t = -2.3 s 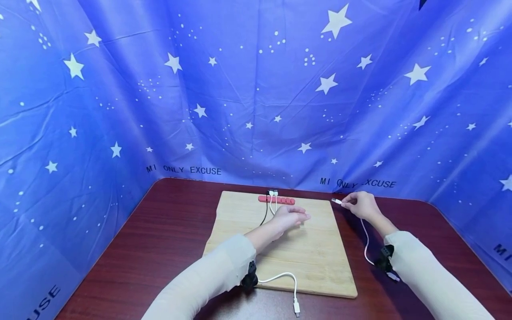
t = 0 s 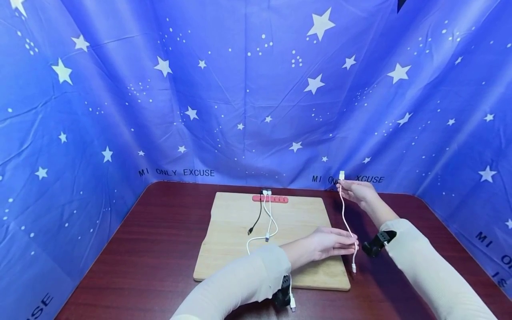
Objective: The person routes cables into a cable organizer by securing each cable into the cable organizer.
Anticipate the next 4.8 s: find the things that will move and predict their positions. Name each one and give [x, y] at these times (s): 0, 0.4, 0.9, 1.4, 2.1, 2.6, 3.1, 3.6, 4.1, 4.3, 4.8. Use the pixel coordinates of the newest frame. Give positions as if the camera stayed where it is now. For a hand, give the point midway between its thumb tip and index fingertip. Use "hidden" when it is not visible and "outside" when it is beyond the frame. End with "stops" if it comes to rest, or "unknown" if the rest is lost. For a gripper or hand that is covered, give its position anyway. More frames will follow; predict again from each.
long white USB cable: [346, 223] [348, 232] [339, 234] [336, 234] [330, 235] [323, 236] [317, 235] [309, 234] [303, 235] [301, 234] [296, 235]
left hand: [361, 240] [359, 249] [348, 252] [343, 253] [337, 252] [330, 251] [322, 251] [315, 252] [309, 251] [308, 250] [303, 250]
right hand: [343, 184] [347, 189] [345, 187] [345, 189] [341, 190] [336, 191] [329, 191] [319, 190] [311, 190] [309, 189] [305, 190]

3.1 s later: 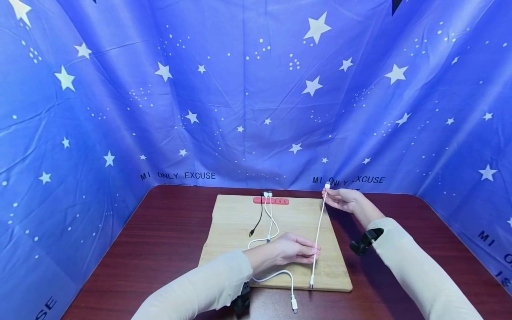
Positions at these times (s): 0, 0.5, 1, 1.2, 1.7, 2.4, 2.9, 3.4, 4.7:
long white USB cable: [318, 236] [309, 235] [303, 236] [302, 235] [297, 236] [288, 235] [285, 234] [284, 234] [280, 228]
left hand: [323, 252] [315, 252] [310, 252] [309, 251] [303, 251] [294, 250] [293, 251] [292, 249] [287, 241]
right hand: [329, 191] [319, 191] [311, 191] [309, 190] [305, 191] [296, 192] [291, 191] [290, 189] [285, 189]

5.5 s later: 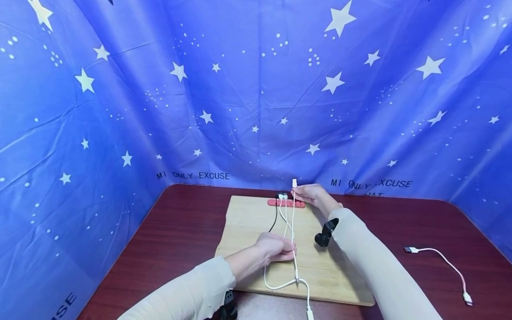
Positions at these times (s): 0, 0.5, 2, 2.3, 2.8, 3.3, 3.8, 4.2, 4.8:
long white USB cable: [293, 232] [285, 232] [283, 228] [287, 229] [288, 239] [284, 255] [278, 271] stops
right hand: [297, 191] [294, 193] [295, 195] [294, 195] [293, 196] [304, 193] [324, 196] [343, 204] [370, 212]

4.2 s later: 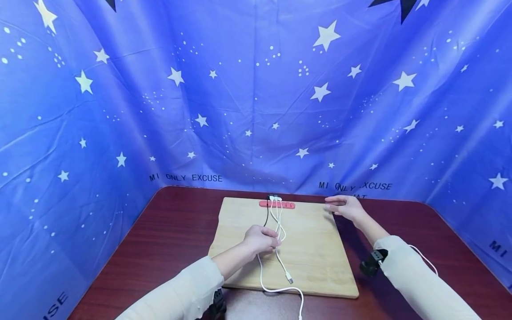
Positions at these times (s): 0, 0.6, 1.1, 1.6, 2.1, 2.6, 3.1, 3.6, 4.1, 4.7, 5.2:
short white USB cable: [422, 256] [422, 256] [422, 256] [422, 256] [426, 259] [424, 261] [401, 256] [382, 251] [363, 245] [347, 232] [343, 223]
left hand: [283, 242] [284, 240] [290, 234] [305, 235] [318, 241] [330, 245] [340, 241] [347, 243] [359, 247] [364, 252] [363, 251]
right hand: [330, 204] [354, 211] [375, 221] [390, 230] [397, 244] [402, 248] [393, 243] [382, 237] [371, 231] [366, 216] [360, 205]

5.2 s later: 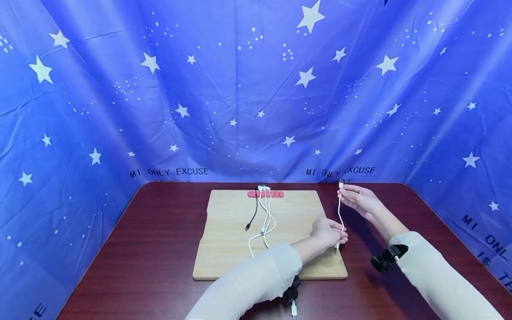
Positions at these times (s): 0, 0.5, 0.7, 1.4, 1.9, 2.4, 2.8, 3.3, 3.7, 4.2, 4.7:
short white USB cable: [339, 215] [331, 212] [328, 211] [315, 212] [312, 213] [307, 213] [303, 212] [295, 210] [294, 205] [286, 205] [282, 206]
left hand: [351, 235] [342, 234] [338, 233] [324, 232] [319, 232] [312, 233] [308, 231] [302, 227] [300, 221] [293, 222] [288, 223]
right hand: [346, 191] [334, 189] [329, 188] [318, 189] [315, 190] [313, 190] [309, 190] [299, 188] [297, 184] [290, 184] [283, 186]

